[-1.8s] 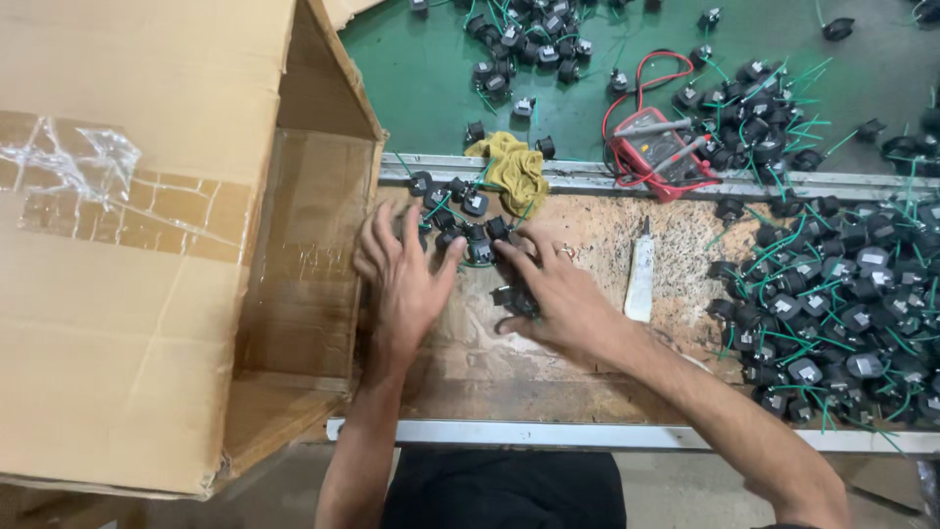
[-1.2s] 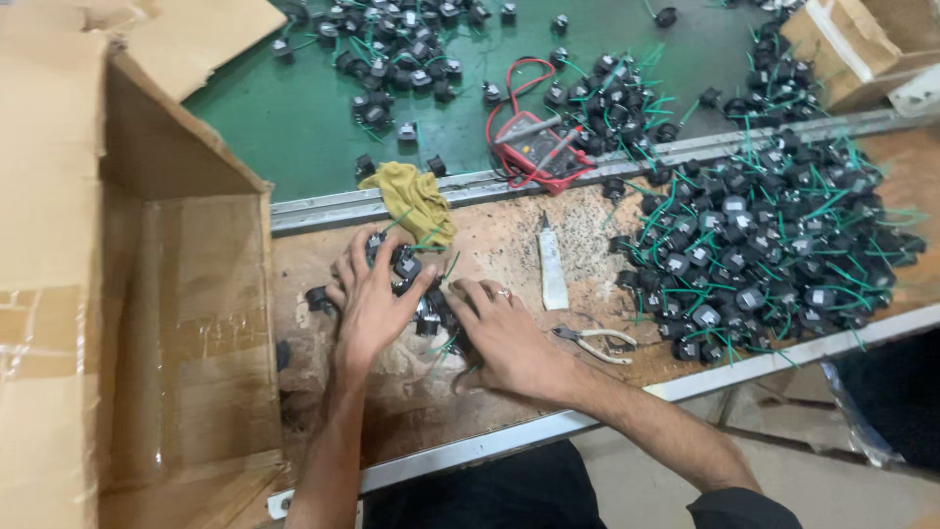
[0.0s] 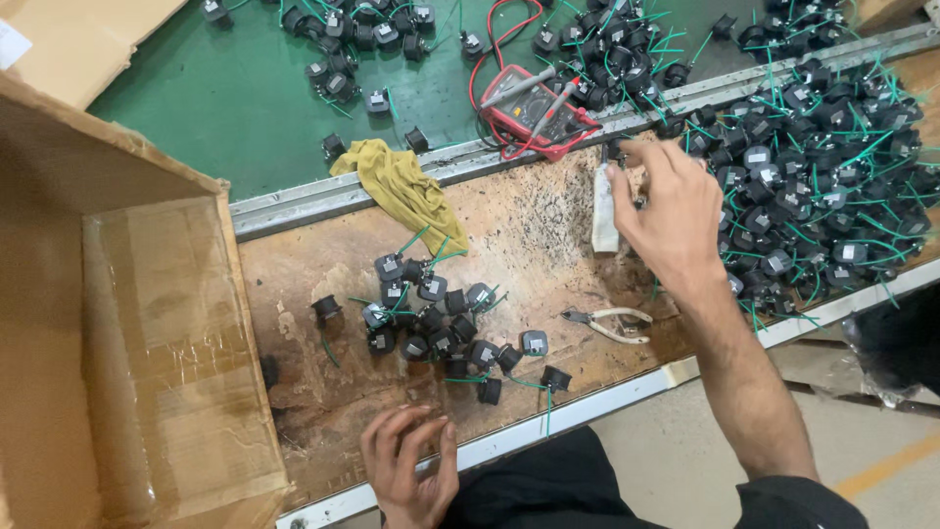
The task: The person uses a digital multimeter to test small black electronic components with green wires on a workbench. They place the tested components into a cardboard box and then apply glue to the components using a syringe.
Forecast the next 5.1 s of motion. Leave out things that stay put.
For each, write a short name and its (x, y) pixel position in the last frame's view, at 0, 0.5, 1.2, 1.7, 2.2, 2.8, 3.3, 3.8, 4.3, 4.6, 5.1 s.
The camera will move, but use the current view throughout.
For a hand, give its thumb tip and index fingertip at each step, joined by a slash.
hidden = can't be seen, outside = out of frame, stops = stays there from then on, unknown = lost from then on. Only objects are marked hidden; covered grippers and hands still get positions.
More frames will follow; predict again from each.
red digital multimeter: (538, 112) (532, 110) (509, 110) (524, 274) (286, 328) (385, 434) (477, 404) (484, 405) (490, 400) stops
pair of grey test probes: (538, 98) (509, 114) (506, 113) (543, 306) (654, 336) (598, 414) (548, 484) (529, 488) (533, 478) (530, 476) (547, 475)
left hand: (445, 426)/(437, 421) (447, 419)/(439, 414) (448, 420)/(440, 414) (469, 322)/(469, 265) (184, 406)/(224, 316) (360, 434)/(351, 379) (444, 401)/(441, 365) (457, 423)/(446, 384) (475, 425)/(445, 382) (484, 424)/(447, 379) (497, 428)/(451, 381)
right hand: (613, 172)/(625, 154) (546, 121)/(488, 65) (493, 152)/(516, 40) (536, 321)/(535, 266) (619, 299)/(660, 303) (845, 327)/(835, 343) (490, 445)/(488, 412) (489, 429)/(518, 433) (496, 421)/(523, 428) (495, 418)/(517, 424) (503, 418)/(523, 421)

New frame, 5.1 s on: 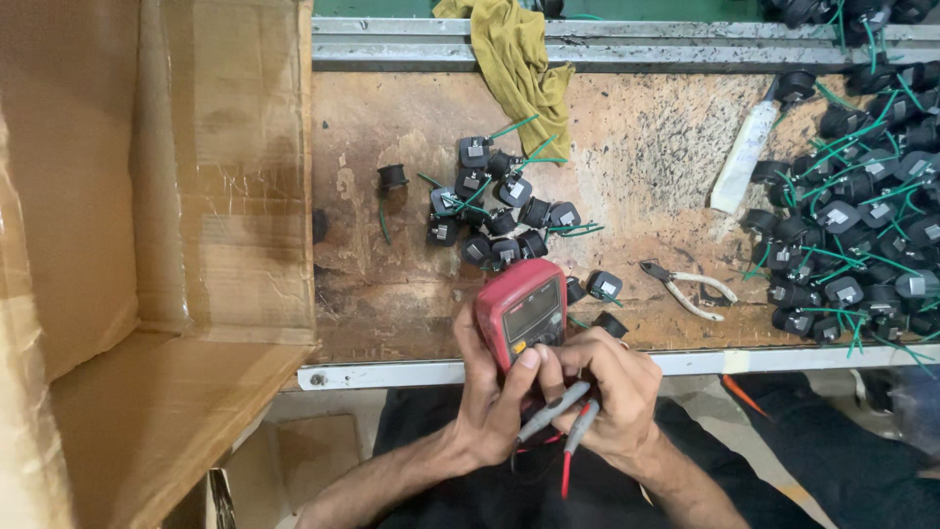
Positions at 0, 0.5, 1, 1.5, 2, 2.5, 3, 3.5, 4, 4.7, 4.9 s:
red digital multimeter: (527, 323) (512, 329) (513, 327) (513, 328) (516, 336) (514, 337) (516, 337) (517, 334) (516, 333) (480, 335) (457, 330)
pair of grey test probes: (566, 417) (560, 425) (561, 421) (553, 422) (538, 431) (544, 433) (544, 438) (549, 445) (554, 444) (667, 442) (752, 420)
left hand: (528, 356)/(491, 292) (505, 348)/(490, 297) (497, 355)/(484, 285) (496, 352)/(489, 287) (496, 357)/(503, 295) (491, 372)/(491, 289) (495, 375)/(479, 289) (498, 388)/(478, 289) (500, 384)/(484, 287) (473, 358)/(461, 296) (452, 349)/(438, 295)
right hand: (539, 350)/(560, 360) (517, 380)/(535, 339) (518, 370)/(532, 335) (529, 369)/(526, 342) (545, 396)/(517, 357) (543, 397)/(521, 360) (543, 401)/(524, 360) (542, 398)/(523, 358) (542, 395)/(524, 357) (617, 377)/(635, 352) (723, 398)/(760, 381)

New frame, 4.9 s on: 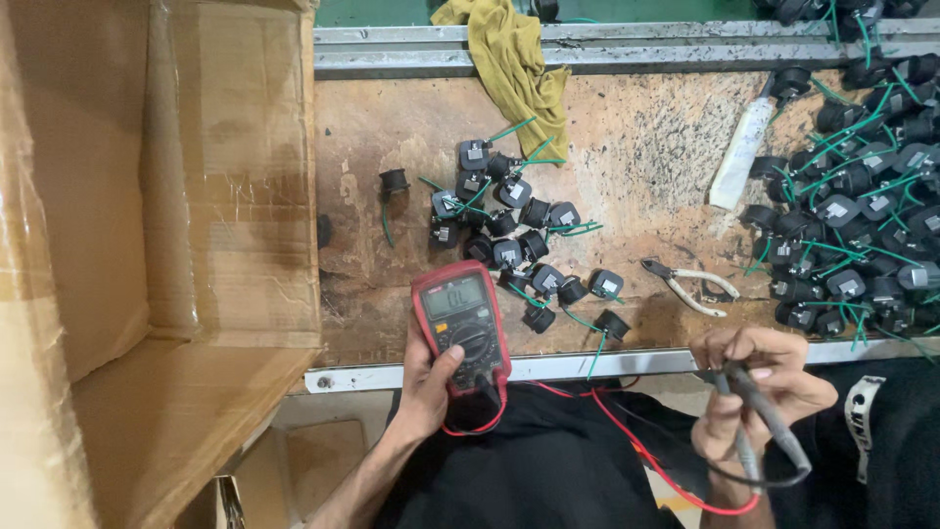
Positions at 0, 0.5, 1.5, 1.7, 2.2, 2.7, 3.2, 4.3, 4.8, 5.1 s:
pair of grey test probes: (758, 414) (730, 355) (741, 364) (691, 360) (720, 348) (725, 335) (687, 322) (687, 302) (687, 303) (702, 344)
right hand: (727, 393)/(766, 375) (705, 319)/(708, 319) (697, 325)/(702, 310) (643, 333)/(643, 314) (666, 313)/(670, 300) (665, 303)/(668, 286) (636, 292)/(640, 276) (640, 282)/(640, 267) (638, 282)/(637, 269) (641, 307)/(638, 292)

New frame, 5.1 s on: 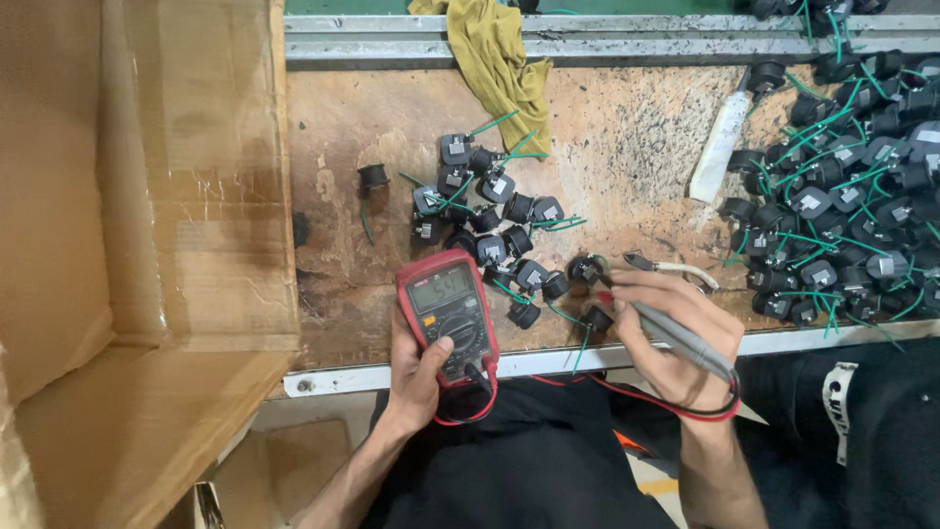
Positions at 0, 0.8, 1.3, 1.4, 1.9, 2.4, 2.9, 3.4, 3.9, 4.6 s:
pair of grey test probes: (681, 336) (598, 290) (699, 375) (673, 381) (635, 338) (640, 327) (639, 326) (641, 325) (641, 327) (609, 326)
black component with green wire: (554, 285) (554, 285) (554, 285) (554, 285) (554, 285) (554, 285) (554, 285) (554, 285) (554, 285) (561, 255)
right hand: (622, 301)/(619, 286) (585, 279)/(571, 242) (642, 331)/(648, 314) (622, 340)/(622, 326) (591, 307)/(592, 293) (594, 299)/(594, 281) (591, 299)/(592, 279) (590, 297)/(592, 280) (597, 295)/(601, 281) (563, 286)/(577, 280)

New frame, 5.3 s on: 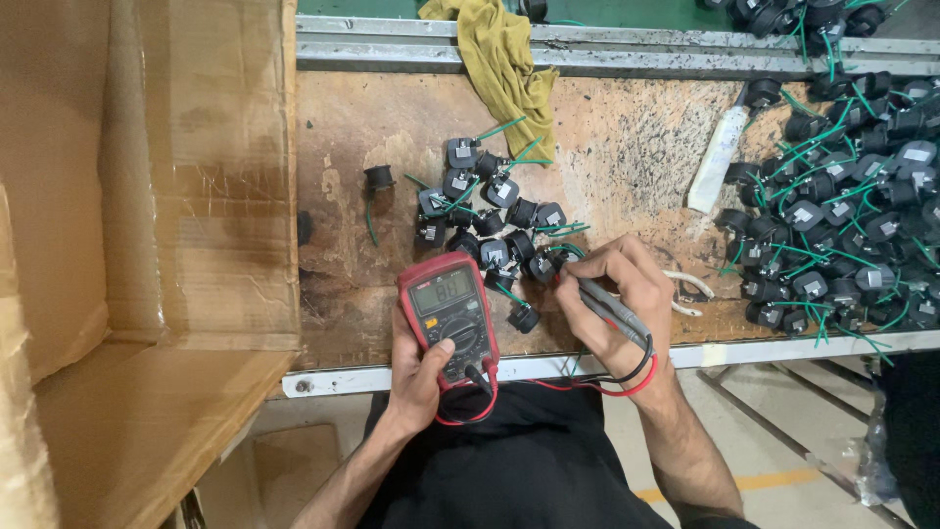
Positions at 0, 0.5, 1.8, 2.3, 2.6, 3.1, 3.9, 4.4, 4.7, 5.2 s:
pair of grey test probes: (611, 309) (611, 309) (644, 277) (647, 287) (623, 272) (634, 252) (643, 317) (640, 293) (638, 275) (642, 272)
right hand: (568, 279)/(575, 272) (567, 278)/(574, 271) (597, 264)/(604, 251) (603, 274)/(606, 259) (578, 265)/(574, 247) (590, 239)/(592, 225) (591, 320)/(581, 286) (590, 283)/(583, 269) (594, 274)/(586, 258) (594, 271)/(586, 255)

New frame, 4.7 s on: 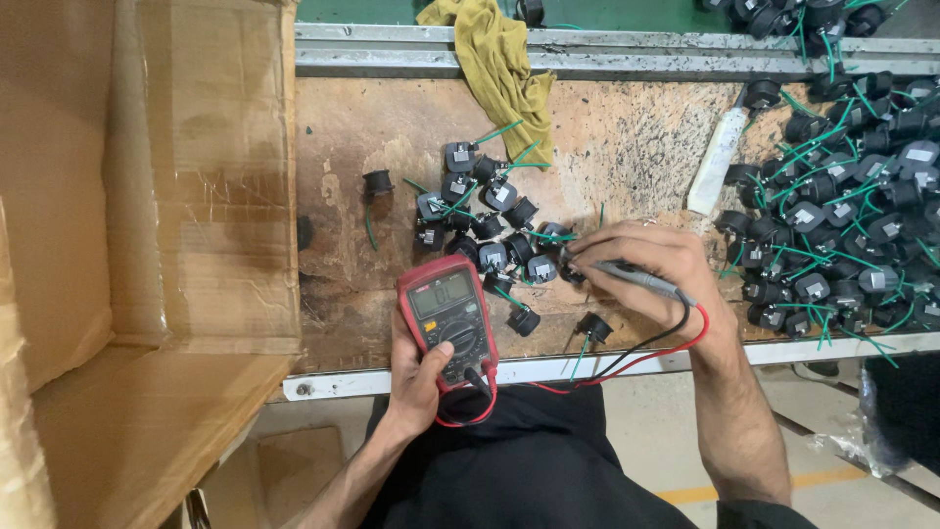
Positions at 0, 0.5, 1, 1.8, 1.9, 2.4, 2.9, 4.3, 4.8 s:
pair of grey test probes: (637, 278) (642, 275) (638, 276) (611, 393) (612, 389) (637, 401) (601, 397) (631, 382) (625, 372)
black component with green wire: (523, 322) (523, 322) (523, 322) (523, 322) (526, 320) (524, 327) (524, 323) (546, 323) (546, 323)
black component with green wire: (593, 328) (593, 328) (593, 328) (593, 328) (593, 328) (593, 328) hidden (608, 314) (610, 312)
right hand: (593, 277)/(586, 261) (594, 274)/(585, 257) (592, 277)/(584, 258) (562, 375)/(568, 362) (565, 369)/(572, 356) (585, 366)/(601, 366) (556, 349)/(578, 364) (595, 360)/(601, 345) (591, 342)/(591, 322)

